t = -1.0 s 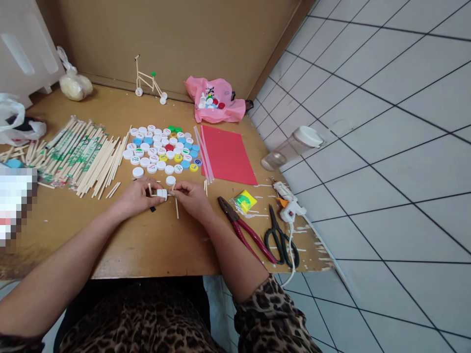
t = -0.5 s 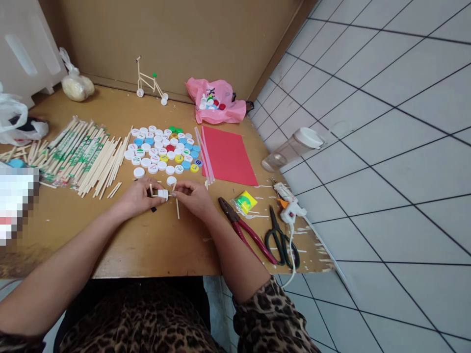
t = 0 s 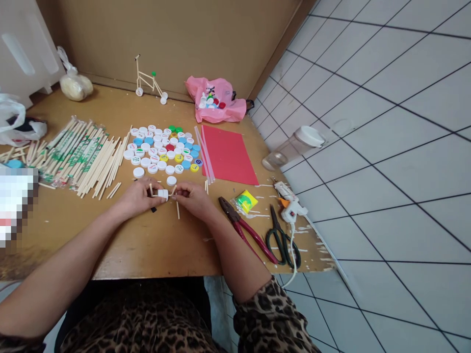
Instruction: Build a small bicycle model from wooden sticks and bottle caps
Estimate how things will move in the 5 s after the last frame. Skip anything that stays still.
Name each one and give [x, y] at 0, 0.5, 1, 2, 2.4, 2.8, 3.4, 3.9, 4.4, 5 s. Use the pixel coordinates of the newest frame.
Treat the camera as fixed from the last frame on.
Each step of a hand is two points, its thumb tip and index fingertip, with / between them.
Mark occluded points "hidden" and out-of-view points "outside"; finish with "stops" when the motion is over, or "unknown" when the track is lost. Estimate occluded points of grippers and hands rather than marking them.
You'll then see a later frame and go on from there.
right hand: [171, 197]/[171, 197] [170, 196]/[169, 194] [170, 195]/[170, 199] [173, 196]/[170, 198] [171, 195]/[170, 199] [170, 198]/[166, 191] stops

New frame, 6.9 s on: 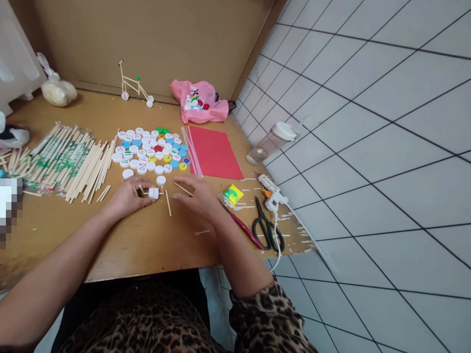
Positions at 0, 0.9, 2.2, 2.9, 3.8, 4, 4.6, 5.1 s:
white hot glue gun: [273, 194] [272, 192] [185, 208] [181, 205] [178, 205] [178, 206] [181, 207] [227, 197]
right hand: [172, 193]/[171, 180] [264, 200]/[269, 204] [185, 222]/[176, 213] [180, 217]/[172, 206] [180, 217]/[174, 208] [180, 217]/[175, 208] [181, 219]/[176, 208] [224, 203]/[221, 214]

